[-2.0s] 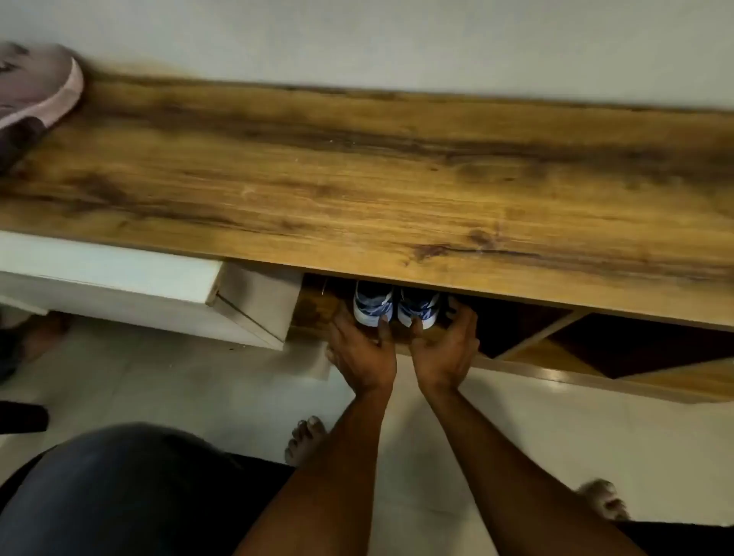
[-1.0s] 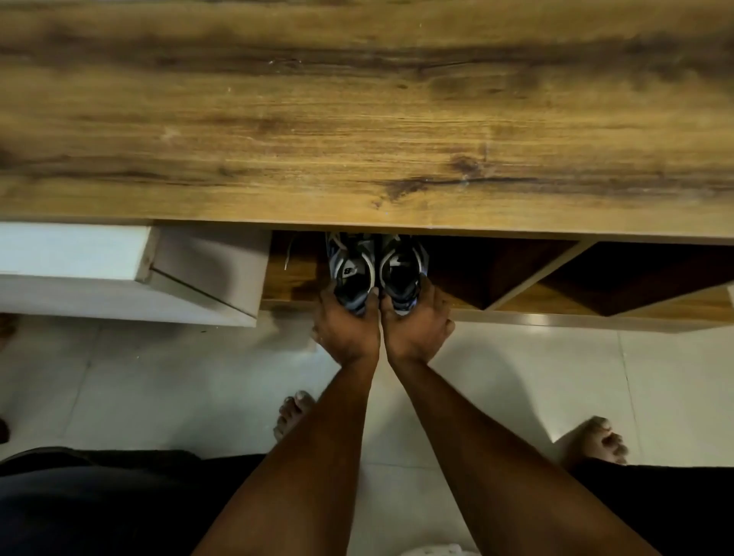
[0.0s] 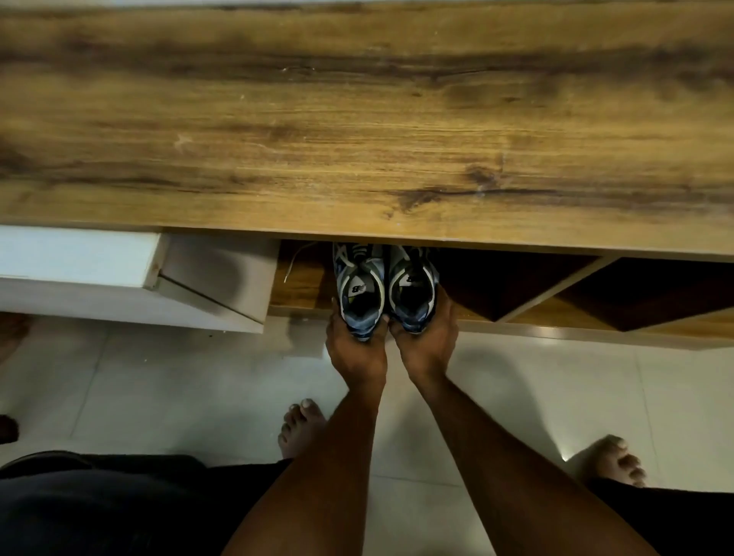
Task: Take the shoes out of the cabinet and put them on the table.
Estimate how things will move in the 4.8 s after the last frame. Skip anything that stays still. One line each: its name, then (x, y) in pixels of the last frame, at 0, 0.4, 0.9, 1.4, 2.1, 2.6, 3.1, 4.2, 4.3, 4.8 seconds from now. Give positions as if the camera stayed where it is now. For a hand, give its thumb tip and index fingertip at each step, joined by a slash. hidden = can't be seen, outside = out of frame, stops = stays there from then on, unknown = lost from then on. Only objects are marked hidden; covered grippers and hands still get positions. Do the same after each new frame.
blue patterned sneaker: (360, 289) (365, 295) (371, 321) (334, 383) hidden hidden (608, 40) (571, 37) (572, 38) (564, 41)
blue patterned sneaker: (413, 287) (423, 296) (444, 327) (461, 416) hidden hidden outside outside outside outside
left hand: (386, 316)/(342, 306) (395, 330)/(352, 320) (400, 339)/(355, 323) (380, 410)/(300, 387) unknown
right hand: (387, 320)/(436, 284) (393, 333)/(436, 300) (411, 347)/(458, 322) (406, 430)/(475, 380) unknown

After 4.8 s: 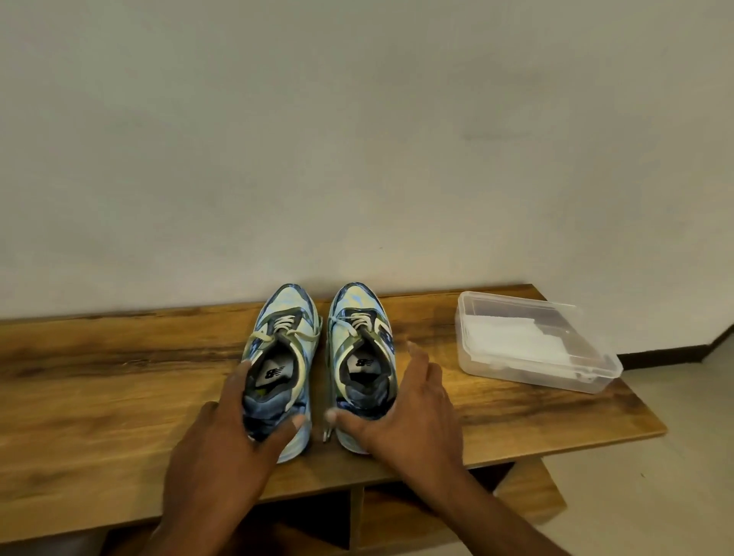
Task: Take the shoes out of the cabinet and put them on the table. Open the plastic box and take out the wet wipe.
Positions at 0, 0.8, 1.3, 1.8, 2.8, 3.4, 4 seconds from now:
blue patterned sneaker: (281, 361) (338, 366) stops
blue patterned sneaker: (362, 359) (414, 359) stops
clear plastic box with hinged lid: (534, 342) (524, 341) (503, 340) (506, 338) (543, 355) (572, 369) (550, 367)
left hand: (307, 414)/(244, 359) (529, 386)/(521, 330) (500, 373)/(503, 329) (493, 379)/(499, 334) (520, 347)/(498, 339) (529, 277)/(492, 282) (444, 300)/(445, 319)
right hand: (326, 414)/(409, 336) (564, 384)/(573, 338) (553, 374)/(547, 332) (545, 374)/(546, 330) (582, 339)/(582, 316) (589, 291)/(633, 268) (563, 315)/(585, 295)

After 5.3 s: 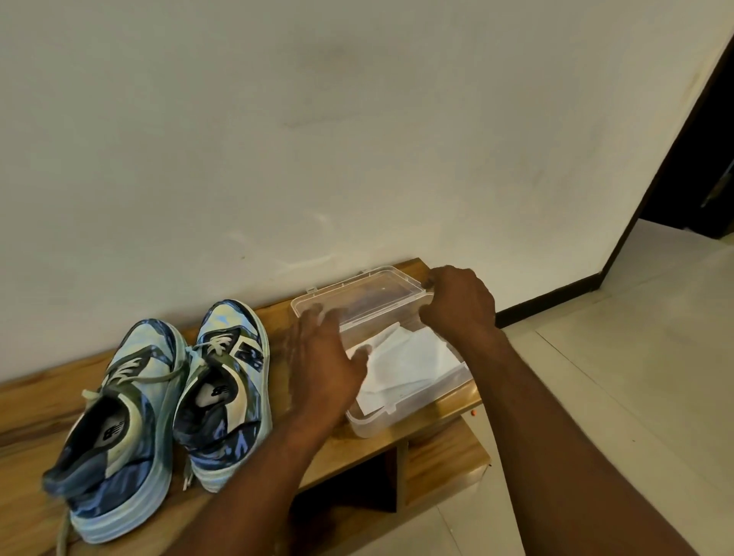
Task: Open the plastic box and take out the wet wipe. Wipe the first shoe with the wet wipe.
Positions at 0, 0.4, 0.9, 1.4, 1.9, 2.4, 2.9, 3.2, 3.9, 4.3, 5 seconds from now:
white wet wipe: (405, 361) (395, 366) (396, 371) (385, 317) (327, 330) (178, 372) (138, 357) (101, 371) (90, 356) (151, 367) (187, 342)
left hand: (367, 345)/(343, 309) (390, 375)/(376, 354) (380, 355)/(378, 355) (368, 281)/(362, 284) (318, 328)/(301, 289) (182, 336)/(176, 310) (150, 340)/(142, 319) (130, 355)/(111, 334) (110, 332)/(105, 338) (166, 340)/(141, 336) (207, 346)/(203, 305)
right hand: (425, 315)/(427, 290) (392, 377)/(404, 353) (395, 367)/(401, 352) (386, 279)/(392, 283) (331, 270)/(336, 274) (250, 347)/(262, 340) (218, 307)/(235, 280) (208, 344)/(211, 307) (203, 294)/(200, 294) (223, 308)/(230, 308) (223, 332)/(233, 314)

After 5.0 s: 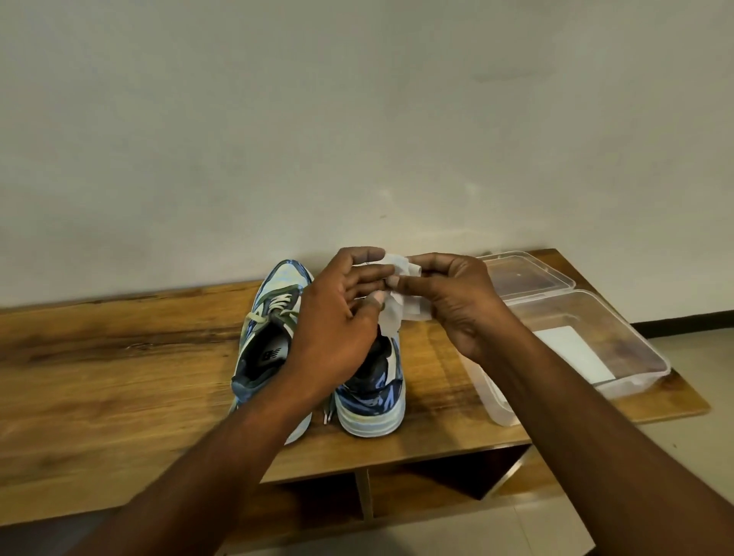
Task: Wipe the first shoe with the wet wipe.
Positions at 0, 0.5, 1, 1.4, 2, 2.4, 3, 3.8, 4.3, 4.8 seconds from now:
blue patterned sneaker: (372, 373) (368, 330) (362, 339) (369, 339) (354, 334) (351, 339) (348, 326) (350, 332) stops
white wet wipe: (400, 291) (425, 299) (420, 298) (401, 299) (365, 312) (357, 325) (339, 346) (342, 342) (345, 362) (352, 359)
left hand: (377, 298)/(382, 257) (395, 350)/(385, 305) (360, 351)/(358, 326) (348, 349)/(343, 320) (309, 338)/(311, 323) (312, 333)/(315, 318) (305, 330)/(325, 334) (302, 324)/(316, 346) stops
right hand: (389, 286)/(396, 271) (435, 280)/(428, 269) (433, 278)/(422, 274) (420, 283)/(400, 273) (366, 315)/(363, 299) (359, 324)/(352, 299) (333, 349)/(323, 332) (329, 345)/(318, 331) (329, 368)/(314, 361) (339, 370)/(320, 361)

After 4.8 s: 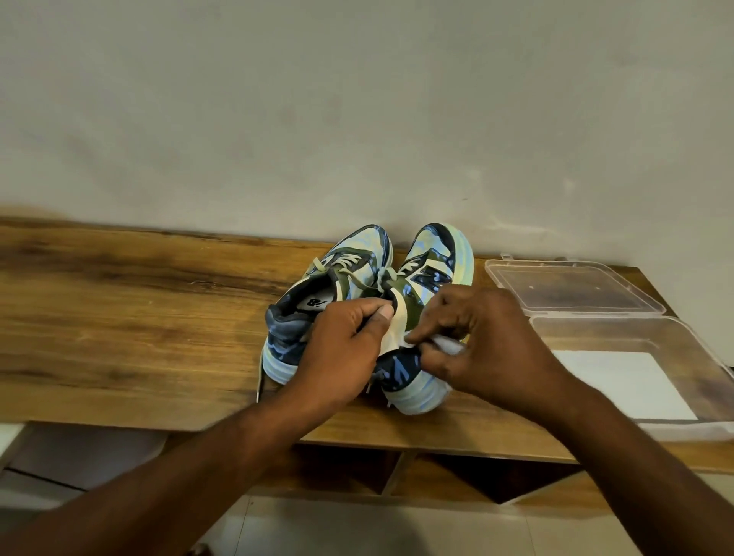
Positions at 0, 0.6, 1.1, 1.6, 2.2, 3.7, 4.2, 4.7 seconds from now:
blue patterned sneaker: (417, 312) (418, 313) (422, 314) (423, 311) (417, 318) (420, 326) stops
white wet wipe: (438, 342) (436, 328) (433, 327) (424, 332) (434, 316) (445, 323) (440, 304) (444, 293)
left hand: (387, 297)/(393, 322) (391, 296)/(389, 324) (382, 303)/(407, 305) (403, 341)/(375, 291) (413, 369)/(370, 307) (375, 405)/(401, 312) (375, 402)/(397, 305) (380, 404)/(398, 305)
right hand: (421, 350)/(405, 337) (414, 333)/(409, 319) (416, 326)/(420, 299) (412, 327)/(417, 308) (431, 310)/(425, 295) (443, 319)/(434, 304) (441, 297)/(432, 282) (447, 294)/(439, 277)

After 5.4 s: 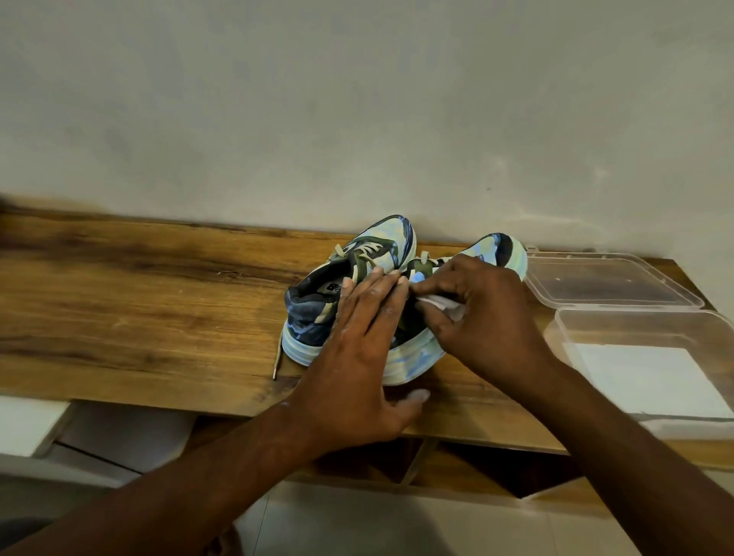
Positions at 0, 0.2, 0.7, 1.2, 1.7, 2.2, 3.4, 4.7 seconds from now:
blue patterned sneaker: (430, 307) (433, 308) (430, 306) (429, 306) (430, 307) (425, 307) (440, 294) (446, 295)
white wet wipe: (435, 300) (456, 288) (449, 297) (452, 294) (456, 289) (453, 291) (402, 360) (483, 307)
left hand: (429, 383)/(405, 276) (426, 379)/(408, 276) (410, 372)/(405, 276) (404, 374)/(408, 280) (407, 375)/(409, 280) (409, 375)/(393, 266) (398, 370)/(388, 263) (406, 348)/(442, 297)
right hand: (422, 307)/(410, 288) (457, 296)/(445, 279) (442, 304)/(434, 285) (441, 305)/(435, 292) (445, 294)/(436, 283) (448, 303)/(437, 290) (383, 374)/(378, 367) (481, 305)/(476, 292)

